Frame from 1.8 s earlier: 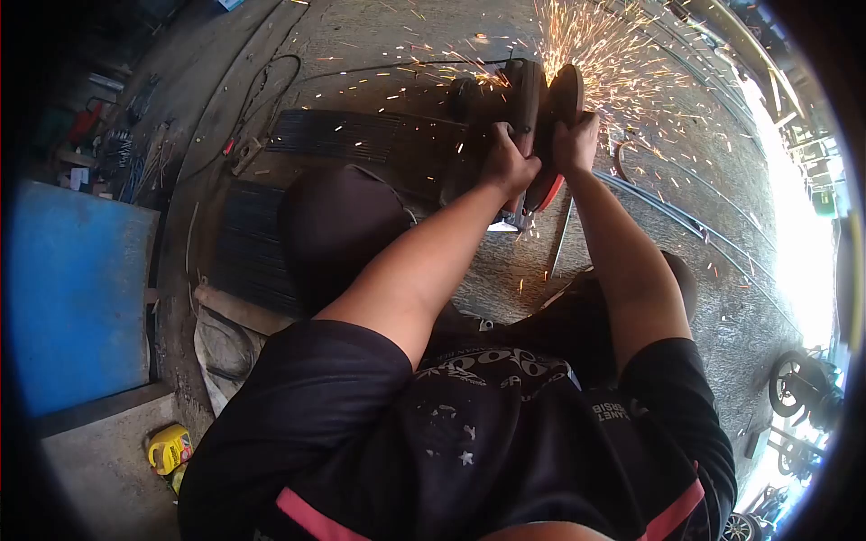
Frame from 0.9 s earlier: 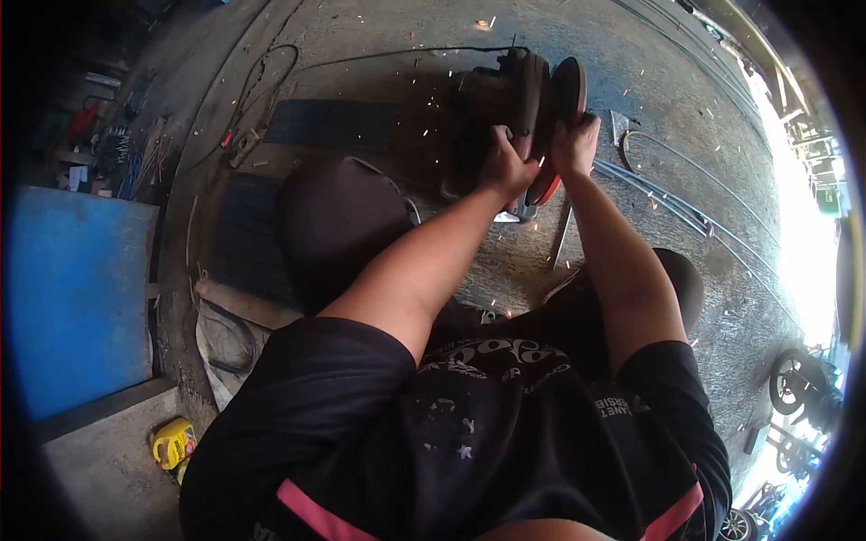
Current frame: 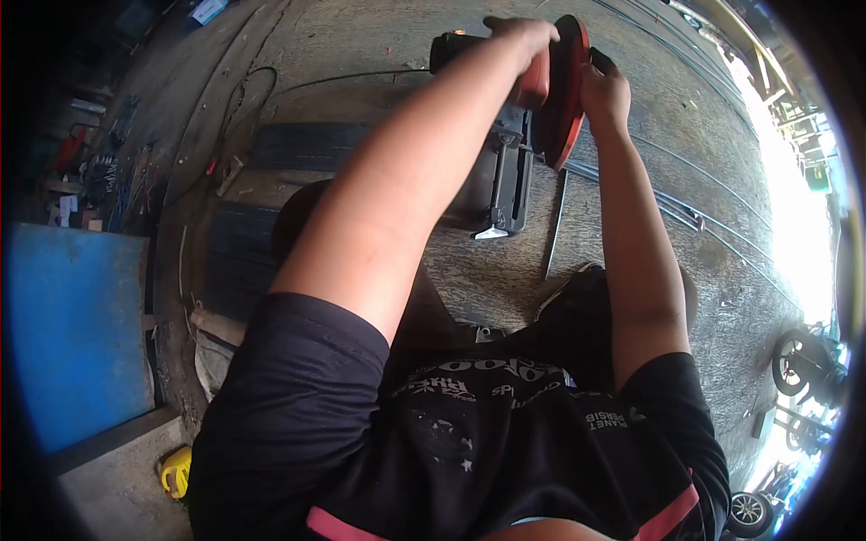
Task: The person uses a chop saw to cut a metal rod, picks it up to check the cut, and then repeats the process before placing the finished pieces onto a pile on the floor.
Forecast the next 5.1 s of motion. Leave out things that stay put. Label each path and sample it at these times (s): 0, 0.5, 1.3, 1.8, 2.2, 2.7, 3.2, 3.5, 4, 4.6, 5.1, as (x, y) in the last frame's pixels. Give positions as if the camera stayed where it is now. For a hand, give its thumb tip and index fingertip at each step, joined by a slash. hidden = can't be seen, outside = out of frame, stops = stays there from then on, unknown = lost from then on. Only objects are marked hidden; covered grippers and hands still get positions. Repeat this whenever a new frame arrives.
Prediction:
red chop saw head: (530, 76) (551, 40) (536, 48) stops
left hand: (555, 36)/(506, 30) outside (484, 219)/(469, 220) (478, 234)/(469, 235) (460, 228)/(456, 232) (486, 217)/(462, 222) (456, 224)/(437, 222) (460, 216)/(440, 221) (450, 207)/(423, 212) (450, 214)/(426, 214) (409, 156)/(415, 164)
right hand: (586, 61)/(592, 51) (589, 39)/(586, 8) (476, 253)/(478, 250) (490, 242)/(497, 246) (486, 242)/(486, 242) (508, 270)/(504, 269) (502, 254)/(494, 249) (517, 278)/(511, 274) (514, 256)/(511, 255) (492, 263)/(477, 260) (442, 165)/(439, 163)

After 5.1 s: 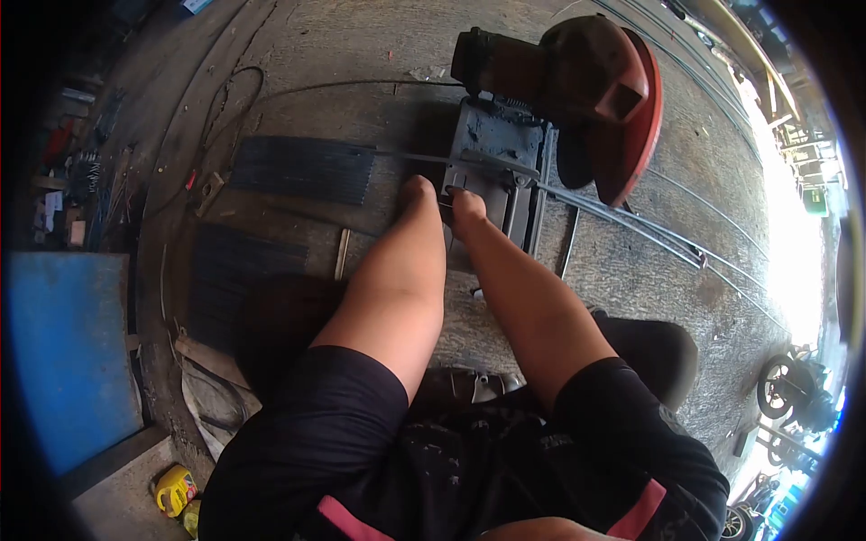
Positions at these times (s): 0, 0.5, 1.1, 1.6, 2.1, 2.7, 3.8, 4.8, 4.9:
short steel rod: (447, 161) (439, 155) (369, 85) (534, 214) (645, 267) (574, 269) (674, 251) (578, 272) (576, 272)
left hand: (409, 183)/(414, 192) (405, 145)/(410, 145) (374, 81)/(381, 82) (552, 242)/(533, 225) (663, 335)/(669, 321) (522, 175)/(544, 197) (721, 250)/(696, 215) (623, 29)/(585, 19) (640, 35)/(619, 47)
right hand: (444, 194)/(441, 192) (440, 162)/(444, 163) (407, 136)/(412, 129) (507, 244)/(483, 234) (594, 287)/(570, 267) (621, 263)/(573, 308) (692, 254)/(655, 259) (603, 243)/(587, 253) (595, 243)/(583, 255)

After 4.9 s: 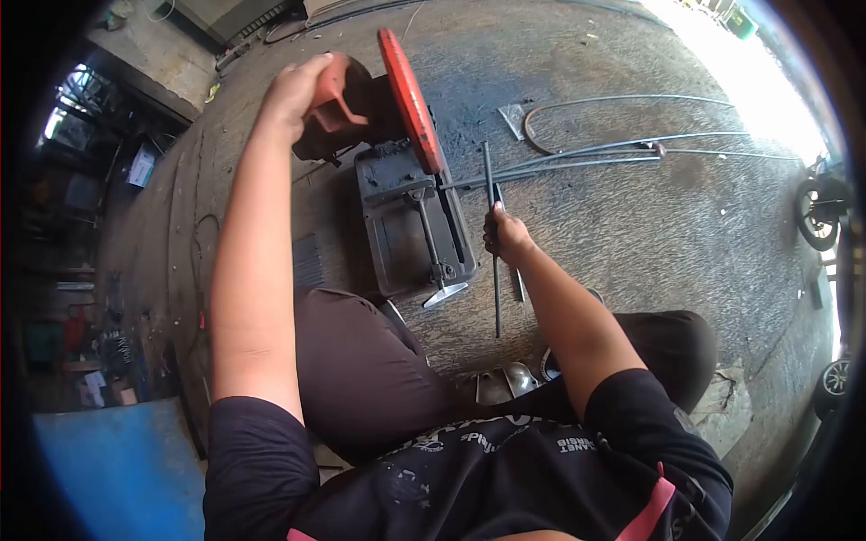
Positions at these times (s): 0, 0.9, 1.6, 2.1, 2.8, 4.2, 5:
red chop saw head: (368, 105) (394, 126) stops
short steel rod: (494, 239) (489, 255) (479, 248) (476, 249) (477, 248) (477, 246) (475, 254)
left hand: (327, 53)/(336, 68) (363, 109)/(355, 111) (364, 121)/(347, 113) stops
right hand: (496, 204)/(490, 222) (485, 241)/(479, 257) (473, 238)/(474, 255) (471, 238)/(464, 255) (470, 238)/(469, 254) (469, 241)/(474, 250) (470, 241)/(467, 257)

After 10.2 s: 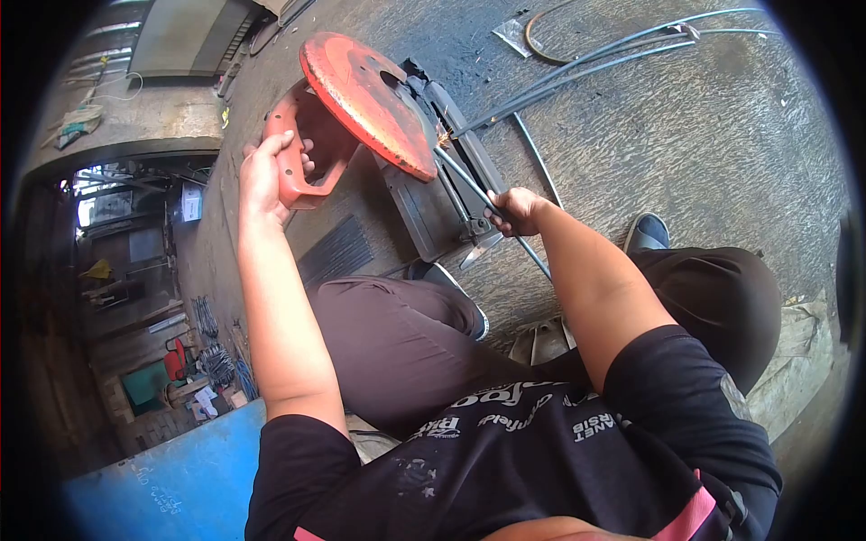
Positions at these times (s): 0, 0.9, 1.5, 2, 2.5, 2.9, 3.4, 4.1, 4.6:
short steel rod: (499, 211) (539, 57) (517, 87) (513, 97) stops
right hand: (486, 195)/(488, 213) (517, 64)/(537, 62) (490, 93)/(504, 97) (487, 104)/(498, 107) stops

